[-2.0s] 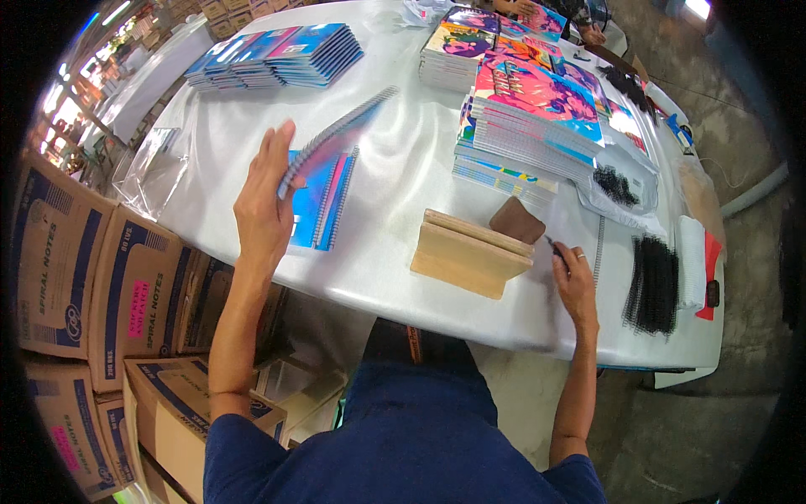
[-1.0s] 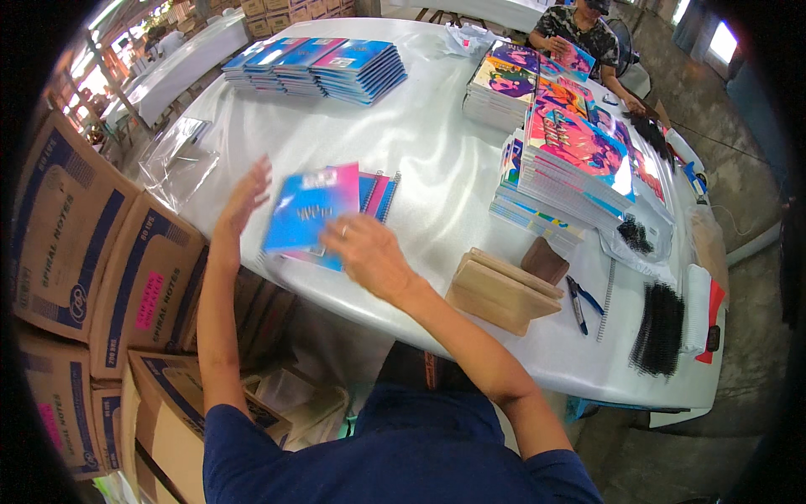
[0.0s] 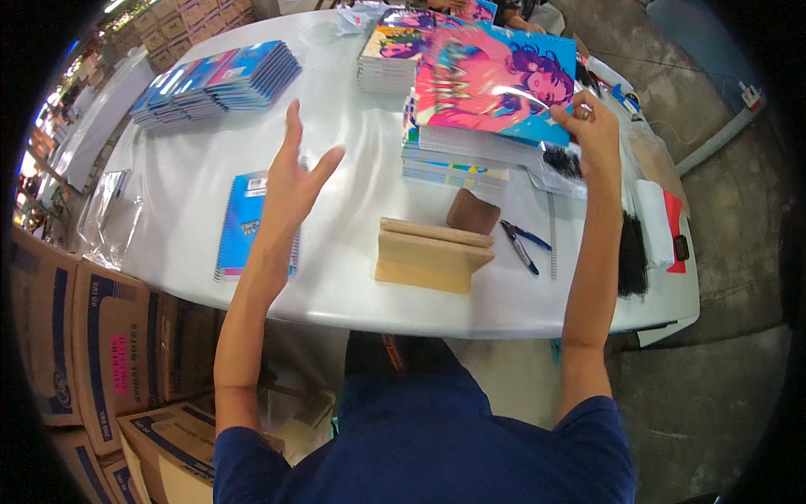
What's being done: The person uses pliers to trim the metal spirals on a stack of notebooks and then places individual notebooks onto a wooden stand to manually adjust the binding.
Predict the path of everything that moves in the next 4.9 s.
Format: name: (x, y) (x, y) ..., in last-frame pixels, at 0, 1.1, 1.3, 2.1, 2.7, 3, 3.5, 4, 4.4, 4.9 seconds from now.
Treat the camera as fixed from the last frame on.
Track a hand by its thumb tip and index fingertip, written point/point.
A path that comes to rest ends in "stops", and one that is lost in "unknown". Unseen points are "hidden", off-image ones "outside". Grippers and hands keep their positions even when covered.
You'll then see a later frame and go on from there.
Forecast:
blue and pink Glam Girl notebook: (495, 82) (460, 229) (460, 229) (404, 224) (422, 240) (406, 229) (397, 229) (463, 238) (458, 236) (455, 234)
brown square pad: (472, 212) (472, 212) (472, 212) (472, 212) (471, 205) (525, 218) (519, 222) (499, 211) (464, 214) (459, 207)
black spiral coil: (552, 234) (568, 234) (560, 236) (551, 244) (537, 269) (540, 262) (538, 245) (533, 239) (515, 234) (499, 230)
left hand: (332, 146)/(301, 106) (423, 223)/(373, 144) (482, 252)/(488, 175) (502, 246)/(514, 204) (510, 276)/(534, 230) (493, 259)/(522, 188) (487, 253)/(501, 168) (468, 248)/(479, 164) (457, 241)/(463, 160) (445, 239)/(445, 155)
right hand: (544, 115)/(558, 116) (544, 214)/(547, 203) (540, 230)/(535, 212) (521, 249)/(520, 232) (488, 230)/(487, 214) (535, 228)/(512, 214) (545, 228)/(517, 218) (518, 220)/(488, 212) (494, 212)/(474, 210) (478, 202)/(463, 201)

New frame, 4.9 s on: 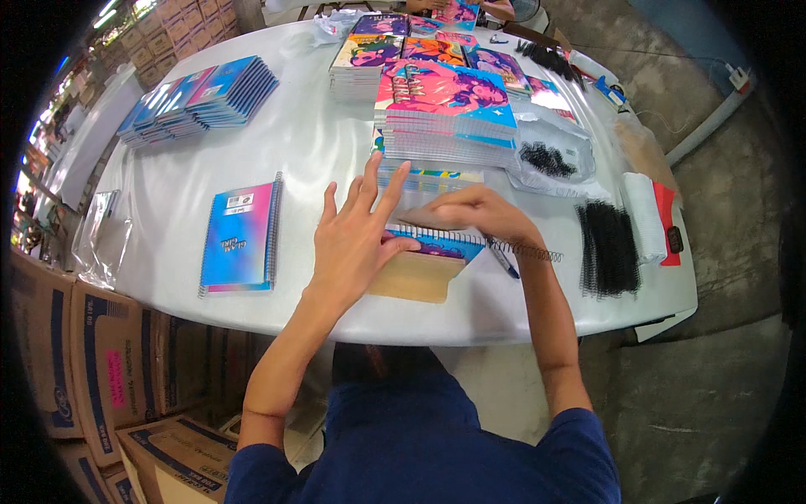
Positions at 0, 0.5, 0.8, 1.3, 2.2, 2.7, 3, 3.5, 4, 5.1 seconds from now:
blue and pink Glam Girl notebook: (418, 244) (399, 244) (399, 242) (396, 245) (400, 207) (394, 231) (392, 233) (251, 182) (233, 239) (245, 234)
blue and pink Glam Girl notebook: (445, 91) (445, 91) (445, 91) (445, 91) (445, 91) (445, 91) (445, 91) (445, 91) (445, 91) (445, 210)
blue-handled pliers: (502, 257) (502, 257) hidden hidden (496, 241) (458, 327) (450, 329) (492, 238) (512, 243) (512, 243)
brown square pad: (426, 217) (412, 208) (400, 211) (371, 216) (444, 223) stops
black spiral coil: (466, 238) (439, 234) (421, 234) (409, 238) (411, 218) (441, 252) (440, 254) (240, 164) (269, 230) (284, 224)
left hand: (413, 249)/(404, 165) (377, 243)/(344, 159) (365, 236)/(324, 178) (360, 234)/(331, 186) (371, 280)/(365, 197) (430, 296)/(425, 249) (424, 294)/(424, 247) (229, 207)/(207, 164) (280, 261)/(272, 213) (374, 204)/(382, 181)
right hand: (445, 210)/(432, 209) (439, 192)/(421, 202) (419, 201)/(406, 206) (389, 209)/(382, 210) (493, 258)/(503, 228) (448, 336)/(453, 300) (443, 337)/(441, 311) (505, 246)/(506, 230) (507, 105)/(516, 120) (495, 240)/(505, 231)

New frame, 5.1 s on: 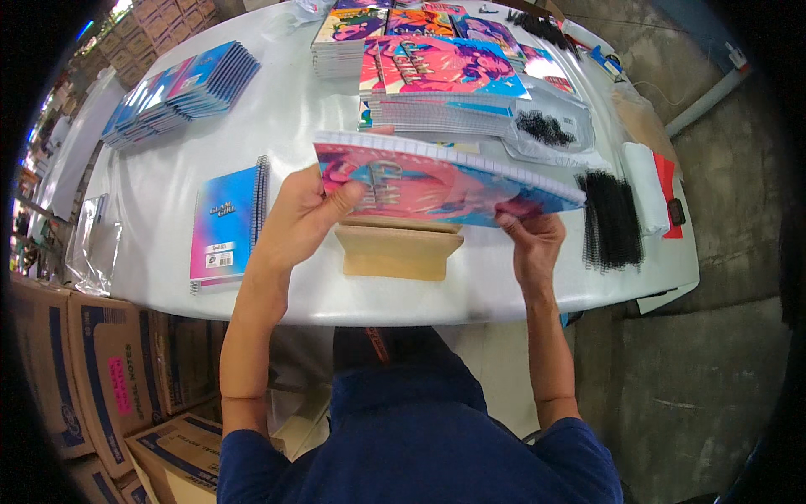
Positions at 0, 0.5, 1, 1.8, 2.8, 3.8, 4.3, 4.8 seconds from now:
blue and pink Glam Girl notebook: (441, 183) (408, 225) (399, 236) (399, 236) (360, 241) (417, 236) stops
brown square pad: (440, 195) (440, 195) (440, 195) (440, 195) (440, 195) (463, 216) (441, 209) (421, 207)
black spiral coil: hidden hidden hidden (515, 219) (522, 270) (494, 232) (478, 228) (471, 223)
left hand: (363, 180)/(371, 155) (370, 242)/(334, 184) (322, 256)/(242, 201) (462, 243)/(459, 175) (468, 269)/(482, 218) (451, 238)/(442, 148) (431, 238)/(415, 144) (412, 236)/(397, 146)
right hand: (496, 213)/(506, 202) (433, 261)/(453, 221) (578, 187)/(584, 183) (495, 223)/(494, 209) (488, 250)/(488, 250) (491, 215)/(466, 210) (470, 208)/(445, 200) (449, 202)/(430, 198)

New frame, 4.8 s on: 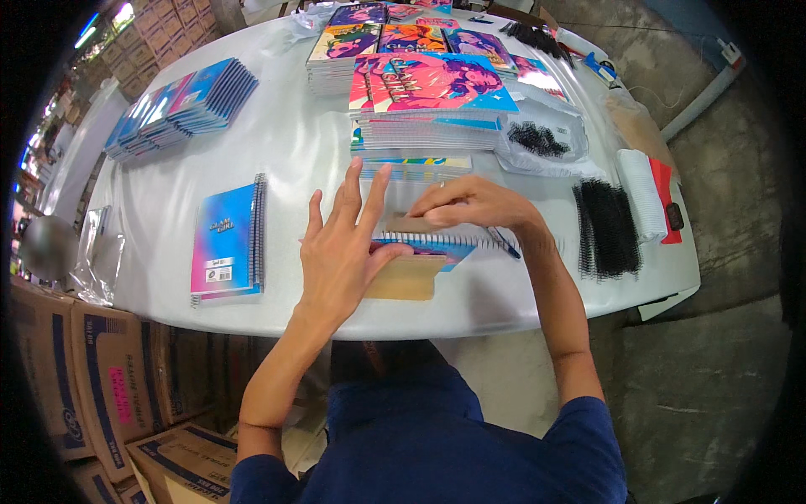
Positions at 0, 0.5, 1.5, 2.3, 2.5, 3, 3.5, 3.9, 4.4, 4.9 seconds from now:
blue and pink Glam Girl notebook: (409, 251) (396, 250) (386, 245) (350, 230) (359, 225) (357, 229) (213, 182) (234, 219) (221, 251) (225, 240)
blue-handled pliers: (502, 242) hidden hidden (489, 222) (491, 235) (427, 316) (492, 215) (497, 223) stops
brown square pad: (411, 224) (382, 225) (362, 211) (409, 207) (417, 206) stops
black spiral coil: (460, 239) (437, 238) (401, 235) (399, 240) (413, 234) (410, 242) (211, 179) (216, 192) (260, 236) (256, 227)
left hand: (402, 253)/(383, 166) (380, 251)/(350, 171) (338, 241)/(297, 192) (387, 304)/(383, 241) (406, 286)/(396, 233) (392, 285)/(399, 238) (194, 215)/(182, 176) (149, 235)/(166, 168) (204, 243)/(192, 218) (233, 196)/(213, 161)
right hand: (436, 219)/(419, 216) (411, 211)/(397, 210) (376, 208)/(368, 209) (493, 238)/(501, 213) (491, 255)/(493, 231) (435, 329)/(420, 310) (493, 219)/(497, 196) (312, 243)/(295, 197) (327, 222)/(297, 210) (492, 87)/(509, 92)

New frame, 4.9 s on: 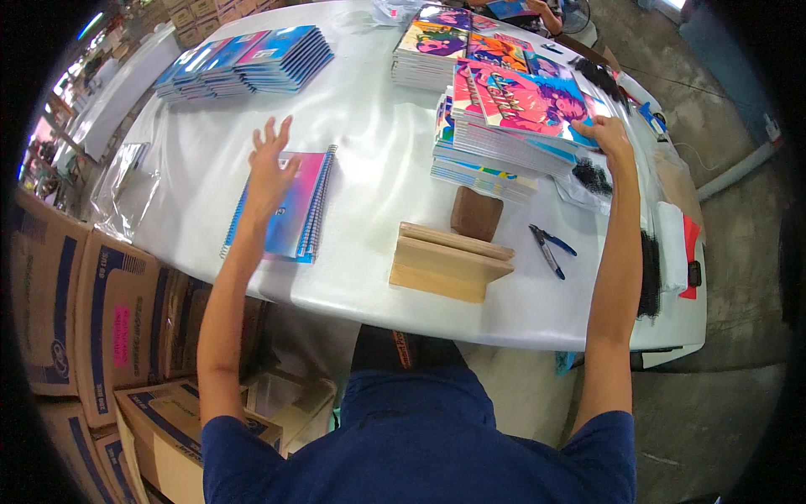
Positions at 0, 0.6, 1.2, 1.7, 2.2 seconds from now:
blue and pink Glam Girl notebook: (529, 103) (494, 237) (461, 245) stops
left hand: (301, 159)/(290, 118) (448, 227)/(459, 199) (361, 236)/(319, 183) (336, 219)/(297, 179) (513, 256)/(532, 194)
right hand: (572, 121)/(584, 129) (511, 267)/(524, 246) (606, 233)/(613, 231) (617, 236)/(621, 237) (609, 230)/(606, 220)

